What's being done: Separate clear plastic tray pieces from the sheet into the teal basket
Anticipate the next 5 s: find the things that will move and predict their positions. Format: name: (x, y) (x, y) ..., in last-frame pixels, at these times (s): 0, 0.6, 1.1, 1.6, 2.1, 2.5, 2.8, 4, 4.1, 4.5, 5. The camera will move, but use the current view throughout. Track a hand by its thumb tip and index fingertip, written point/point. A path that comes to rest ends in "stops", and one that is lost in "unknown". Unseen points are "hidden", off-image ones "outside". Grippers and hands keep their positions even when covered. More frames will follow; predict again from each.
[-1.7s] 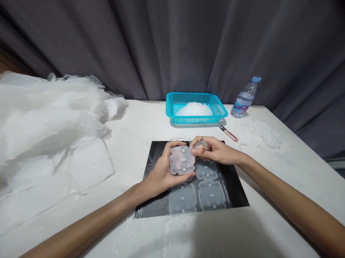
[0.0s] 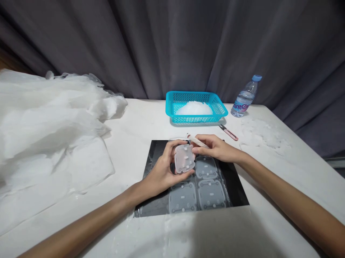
white craft knife: (197, 141) (199, 138) (198, 137) (200, 137) (202, 137) (204, 138) (205, 137) (224, 107) (238, 128) (235, 152) (231, 152)
left hand: (195, 171)/(187, 145) (191, 169)/(184, 144) (192, 169)/(184, 143) (192, 166)/(184, 140) (192, 165)/(185, 142) (186, 156)/(188, 154) (186, 155)/(187, 154) (192, 167)/(195, 163) (195, 165)/(196, 160) (208, 167)/(206, 149) (210, 169)/(205, 145)
right hand: (192, 151)/(194, 151) (192, 149)/(191, 149) (192, 148)/(192, 147) (193, 146)/(193, 145) (194, 146)/(194, 148) (194, 151)/(191, 150) (195, 155)/(191, 149) (216, 102)/(213, 115) (227, 115)/(214, 128) (214, 153)/(214, 154) (214, 155)/(210, 157)

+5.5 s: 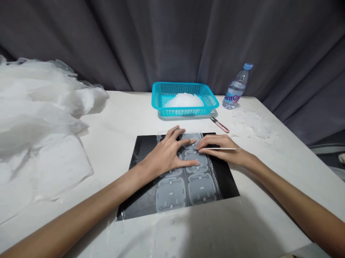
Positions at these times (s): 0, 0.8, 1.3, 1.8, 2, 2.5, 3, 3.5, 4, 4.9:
white craft knife: (218, 148) (224, 152) (219, 155) (221, 122) (219, 125) (221, 137) (225, 125) (204, 133) (218, 129) (208, 148)
clear plastic tray piece: (191, 140) (191, 140) (191, 140) (197, 125) (191, 128) (186, 137) (190, 140) (197, 144) (187, 132) (184, 133)
clear molded plastic sheet: (185, 173) (185, 173) (185, 173) (186, 169) (185, 166) (186, 168) (185, 170) (187, 170) stops
left hand: (199, 166)/(194, 141) (198, 165)/(194, 141) (196, 156)/(194, 141) (195, 154)/(188, 128) (194, 152)/(186, 128) (186, 129)/(174, 143) (197, 144)/(196, 150) (196, 141)/(192, 155) (190, 132)/(188, 136) (199, 141)/(192, 141)
right hand: (202, 151)/(198, 153) (208, 152)/(202, 153) (204, 154)/(195, 151) (203, 119)/(199, 124) (201, 120)/(198, 126) (196, 134)/(191, 137) (207, 120)/(196, 134) (188, 134)/(192, 139) (199, 143)/(201, 142) (194, 142)/(198, 144)

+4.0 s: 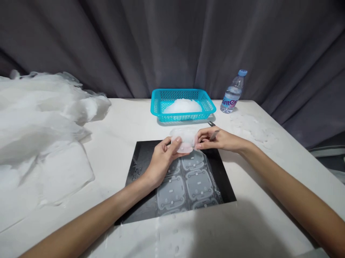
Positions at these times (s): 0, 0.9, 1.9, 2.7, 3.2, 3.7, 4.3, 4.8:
white craft knife: (213, 135) (205, 154) (208, 151) (202, 144) (198, 132) (208, 139) (210, 141) (207, 143)
clear plastic tray piece: (184, 139) (181, 139) (182, 138) (195, 155) (198, 157) (199, 156) (196, 156) (196, 152)
left hand: (186, 139)/(185, 142) (195, 148)/(189, 146) (193, 147)/(190, 146) (194, 157)/(197, 162) (195, 163)/(193, 168) (193, 162)/(196, 163) (192, 160)/(194, 162) (197, 155)/(196, 153)
right hand: (195, 150)/(198, 148) (192, 148)/(195, 149) (194, 149)/(198, 148) (196, 151)/(199, 152) (193, 137)/(198, 141) (204, 153)/(210, 156) (205, 155)/(206, 156) (202, 148)/(203, 150)

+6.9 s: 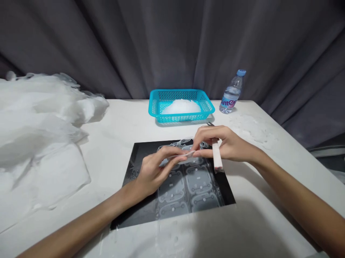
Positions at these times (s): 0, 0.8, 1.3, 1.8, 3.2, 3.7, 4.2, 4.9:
white craft knife: (217, 154) (265, 112) (230, 136) (223, 162) (223, 163) (221, 165) (218, 174) (224, 165)
clear plastic tray piece: (188, 154) (252, 123) hidden hidden hidden hidden hidden hidden
clear plastic tray piece: (194, 159) (194, 159) (194, 159) (194, 159) (194, 159) (194, 159) (194, 159) (185, 153)
left hand: (181, 159)/(184, 154) (191, 177)/(193, 150) (190, 173)/(193, 153) (192, 175)/(192, 155) (193, 176)/(191, 155) (193, 175)/(191, 154) (193, 167)/(189, 147) (183, 139)/(185, 163)
right hand: (193, 157)/(195, 156) (256, 118)/(262, 121) (220, 125)/(210, 138) (201, 166)/(199, 166) (203, 165)/(200, 167) (202, 167)/(198, 168) (195, 162)/(190, 160) (195, 158)/(187, 156)

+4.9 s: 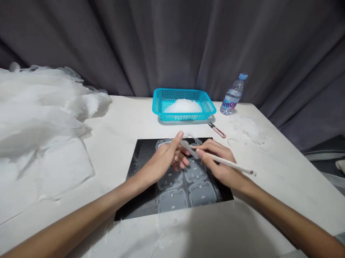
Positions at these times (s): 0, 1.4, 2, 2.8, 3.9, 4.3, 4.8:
white craft knife: (225, 162) (216, 160) (198, 146) (201, 133) (212, 158) (209, 138) (193, 102)
clear plastic tray piece: (190, 149) (187, 161) (185, 164) (185, 157) (186, 147) (189, 134) (182, 106)
left hand: (187, 137)/(188, 160) (199, 160)/(192, 159) (189, 152)/(183, 164) (185, 150)/(185, 158) (178, 150)/(181, 147) (181, 166)/(184, 149) (174, 168)/(178, 152)
right hand: (198, 155)/(190, 153) (207, 154)/(205, 148) (189, 151)/(187, 153) (195, 132)/(193, 134) (196, 147)/(195, 150) (196, 129)/(195, 130) (193, 97)/(192, 101)

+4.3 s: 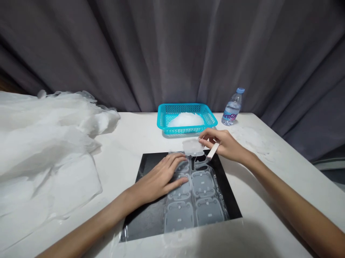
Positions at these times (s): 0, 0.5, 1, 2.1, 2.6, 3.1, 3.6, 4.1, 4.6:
white craft knife: (213, 150) (196, 114) (207, 164) (201, 178) (208, 171) (205, 176) (205, 174) (209, 174) (206, 176)
clear plastic tray piece: (193, 146) (186, 119) hidden hidden hidden hidden hidden hidden hidden
left hand: (186, 179)/(189, 162) (180, 181)/(184, 165) (182, 185)/(180, 166) stops
right hand: (200, 142)/(199, 142) (195, 110)/(195, 114) (187, 168)/(189, 171) (184, 180)/(182, 181) (190, 176)/(190, 176) (189, 178)/(188, 180) (189, 177)/(188, 179) (193, 177)/(192, 180) (189, 178)/(188, 180)

